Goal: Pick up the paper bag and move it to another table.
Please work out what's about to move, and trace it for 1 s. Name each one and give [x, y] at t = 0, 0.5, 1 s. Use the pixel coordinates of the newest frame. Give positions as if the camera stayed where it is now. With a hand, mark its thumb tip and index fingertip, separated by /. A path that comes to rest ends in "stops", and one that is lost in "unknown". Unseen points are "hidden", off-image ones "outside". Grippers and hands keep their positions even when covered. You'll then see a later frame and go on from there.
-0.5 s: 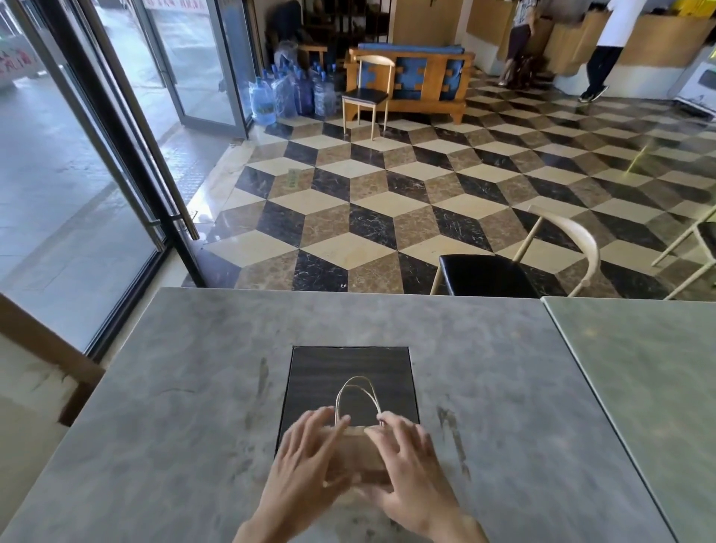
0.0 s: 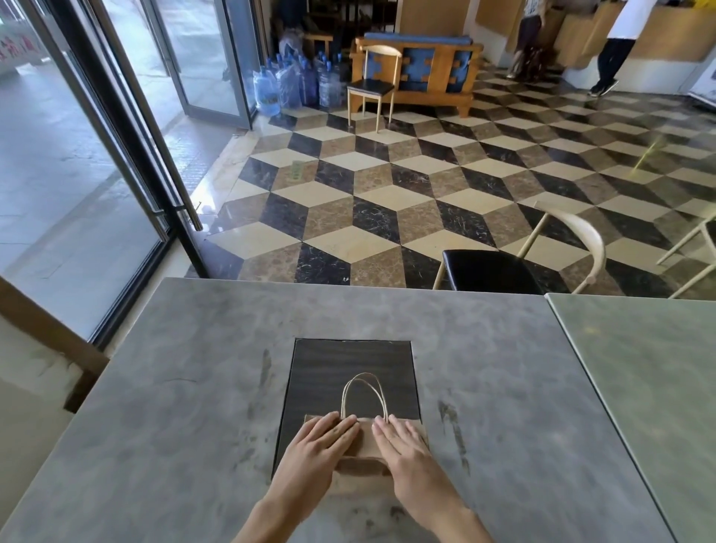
left hand: [327, 477]/[356, 439] [354, 451]/[351, 434] [353, 448]/[355, 441]
right hand: [402, 489]/[379, 443] [363, 441]/[365, 432] [371, 454]/[372, 431]

